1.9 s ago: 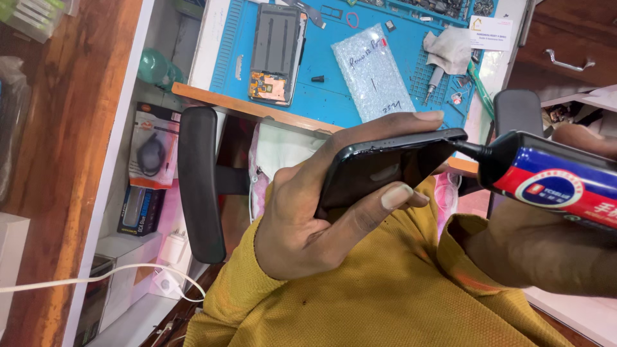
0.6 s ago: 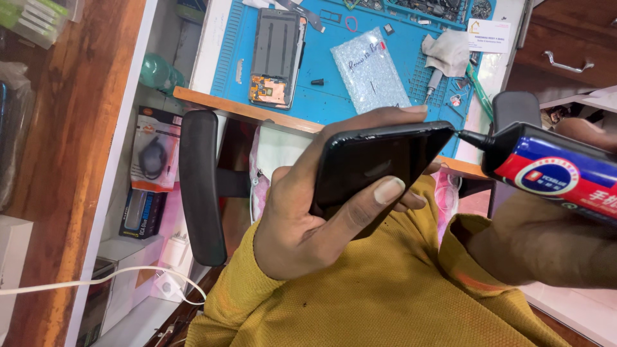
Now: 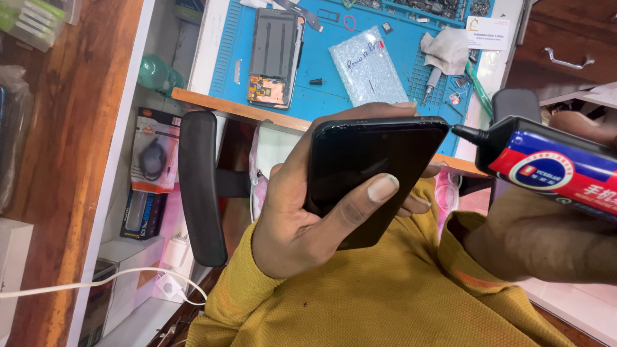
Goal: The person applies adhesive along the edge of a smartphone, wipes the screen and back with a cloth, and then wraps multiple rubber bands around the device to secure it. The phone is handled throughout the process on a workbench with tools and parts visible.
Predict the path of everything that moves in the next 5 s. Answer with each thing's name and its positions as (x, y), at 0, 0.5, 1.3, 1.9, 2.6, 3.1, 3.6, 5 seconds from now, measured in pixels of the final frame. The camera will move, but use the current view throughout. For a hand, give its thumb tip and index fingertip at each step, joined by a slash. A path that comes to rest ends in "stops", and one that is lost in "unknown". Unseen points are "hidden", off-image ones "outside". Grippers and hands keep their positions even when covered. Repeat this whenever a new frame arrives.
black smartphone: (371, 176) (368, 181) (367, 187) (366, 194) (330, 148) (265, 129) (289, 181) (326, 213)
red and blue glue tube: (553, 169) (553, 171) (552, 170) (551, 164) (356, 79) (296, 123) (319, 107) (372, 160)
small black glue cap: (315, 82) (315, 82) (315, 82) (315, 82) (315, 82) (315, 82) (323, 53) (423, 88)
left hand: (385, 179)/(386, 120) (379, 176)/(374, 129) (366, 175)/(369, 125) (371, 152)/(379, 113) (317, 120)/(327, 88) (243, 95)/(261, 49) (280, 166)/(326, 127) (316, 212)/(345, 172)
right hand: outside/(599, 152) outside/(597, 154) outside/(595, 150) outside/(580, 137) (381, 112)/(360, 100) (355, 77)/(352, 66) (334, 74)/(328, 45) (443, 76)/(424, 63)

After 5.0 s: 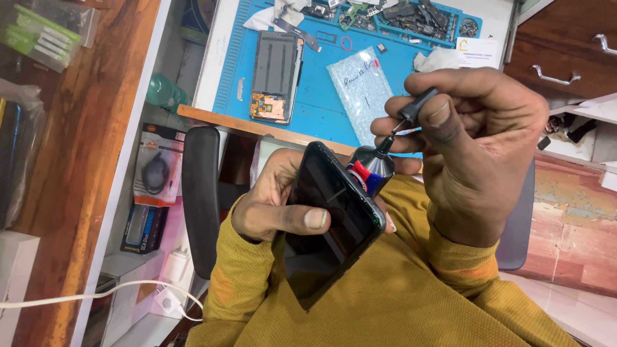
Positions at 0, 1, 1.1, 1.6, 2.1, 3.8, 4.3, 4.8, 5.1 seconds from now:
black smartphone: (328, 222) (326, 227) (326, 224) (329, 211) (290, 123) (322, 139) (329, 143) (330, 146) (333, 141)
red and blue glue tube: (371, 172) (376, 175) (375, 167) (374, 150) (330, 83) stops
small black glue cap: (416, 106) (419, 111) (421, 111) (389, 124) (326, 54) stops
left hand: (318, 220)/(346, 182) (325, 222)/(351, 188) (329, 213)/(352, 185) (340, 190)/(357, 173) (277, 80)/(290, 70) (313, 93)/(329, 81) (321, 100)/(336, 89) (323, 101)/(338, 90) (326, 95)/(343, 86)
right hand: (435, 94)/(418, 81) (428, 105)/(418, 94) (427, 98)/(424, 92) (387, 127)/(387, 110) (330, 119)/(330, 107) unknown

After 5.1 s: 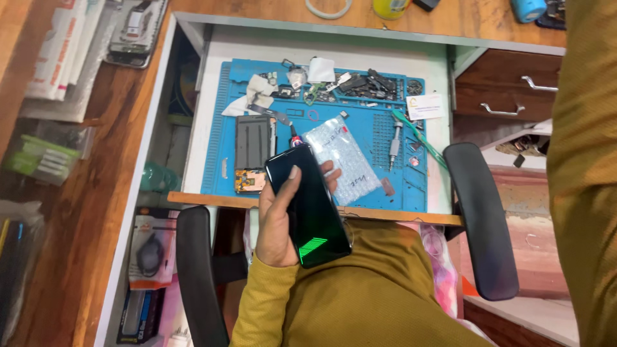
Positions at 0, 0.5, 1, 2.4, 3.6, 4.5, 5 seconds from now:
black smartphone: (308, 205) (315, 221) (329, 230) (323, 243) (332, 248) (350, 266) (331, 257)
white wiping cloth: hidden (387, 77) (333, 184) (334, 246) (431, 170) (372, 257) (431, 180)
left hand: (295, 169)/(309, 156) (316, 193)/(310, 168) (334, 201)/(331, 166) (347, 240)/(327, 165) (341, 247)/(322, 174) (367, 266)/(349, 204) (341, 257)/(316, 184)
right hand: (401, 24)/(395, 27) (369, 70)/(358, 74) (336, 169)/(323, 157) (351, 211)/(346, 210) (417, 146)/(417, 152) (386, 254)/(375, 242) (426, 156)/(421, 160)

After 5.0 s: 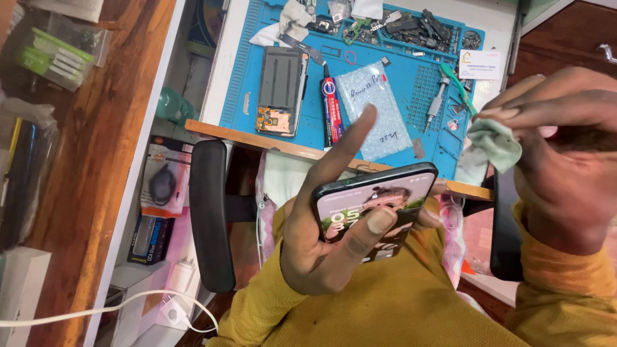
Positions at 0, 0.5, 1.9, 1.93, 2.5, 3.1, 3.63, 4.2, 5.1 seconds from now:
black smartphone: (371, 212) (352, 203) (315, 155) (315, 154) (303, 125) (304, 128) (321, 143) (289, 141) (323, 151)
white wiping cloth: (494, 145) (384, 193) (336, 153) (336, 155) (330, 207) (346, 193) (335, 172) (346, 209) (345, 189)
left hand: (385, 213)/(364, 128) (357, 195)/(342, 162) (275, 120)/(293, 73) (269, 118)/(290, 70) (253, 76)/(285, 55) (223, 124)/(251, 65) (259, 140)/(296, 88) (229, 151)/(221, 85) (266, 148)/(297, 90)
right hand: (497, 114)/(492, 118) (408, 181)/(419, 162) (358, 153)/(356, 139) (357, 157)/(355, 142) (356, 188)/(351, 186) (358, 180)/(361, 164) (349, 177)/(350, 158) (347, 196)/(348, 178) (349, 182)/(350, 162)

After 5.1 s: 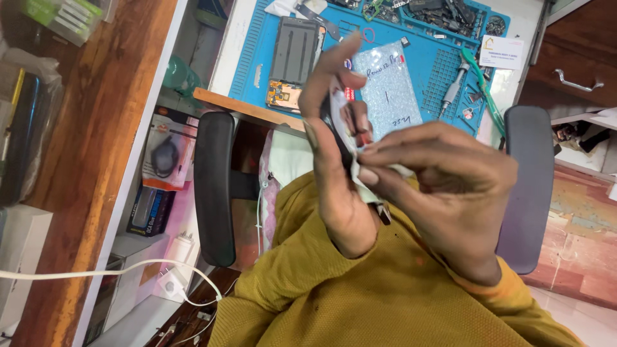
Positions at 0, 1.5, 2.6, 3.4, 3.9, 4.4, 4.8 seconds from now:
black smartphone: (352, 135) (348, 128) (346, 135) (371, 201) (407, 222) (393, 207) (394, 191)
white wiping cloth: (366, 178) (415, 214) (429, 225) (451, 252) (492, 261) (478, 247) (463, 220)
left hand: (292, 125)/(329, 66) (233, 74)/(300, 38) (340, 131)/(340, 114) (425, 239)/(392, 205) (397, 199)/(389, 182) (364, 191)/(372, 178) (366, 166)/(367, 165)
right hand: (371, 172)/(375, 150) (422, 196)/(434, 189) (459, 219)/(473, 208) (446, 216)/(465, 200) (475, 236)/(504, 226) (467, 233)/(493, 224) (434, 202)/(432, 192)

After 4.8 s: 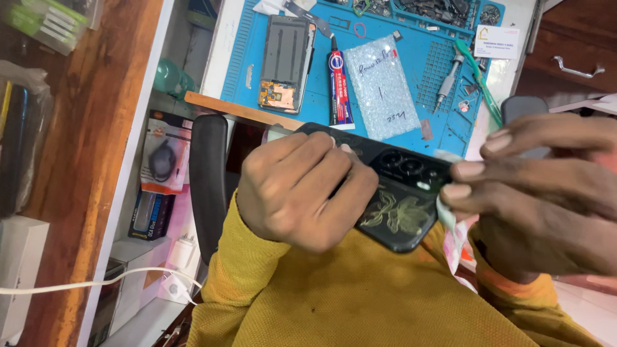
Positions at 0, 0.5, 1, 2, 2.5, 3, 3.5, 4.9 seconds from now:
black smartphone: (378, 185) (393, 192) (407, 192) (415, 163) (455, 186) (449, 164) (445, 161) (412, 130)
white wiping cloth: (446, 212) (443, 240) (521, 247) (475, 192) (503, 195) (488, 148) (478, 143) (493, 85)
left hand: (349, 162)/(349, 160) (373, 167)/(363, 170) (390, 149)/(392, 159) (440, 138)/(450, 82) (445, 216)/(442, 141) (434, 177)/(425, 146) (430, 171)/(418, 141) (391, 136)/(363, 95)
right hand: (419, 195)/(413, 185) (438, 224)/(455, 213) (494, 239)/(522, 206) (458, 197)/(466, 174) (481, 190)/(507, 167) (475, 173)/(477, 144) (467, 162)/(461, 143) (458, 107)/(461, 105)

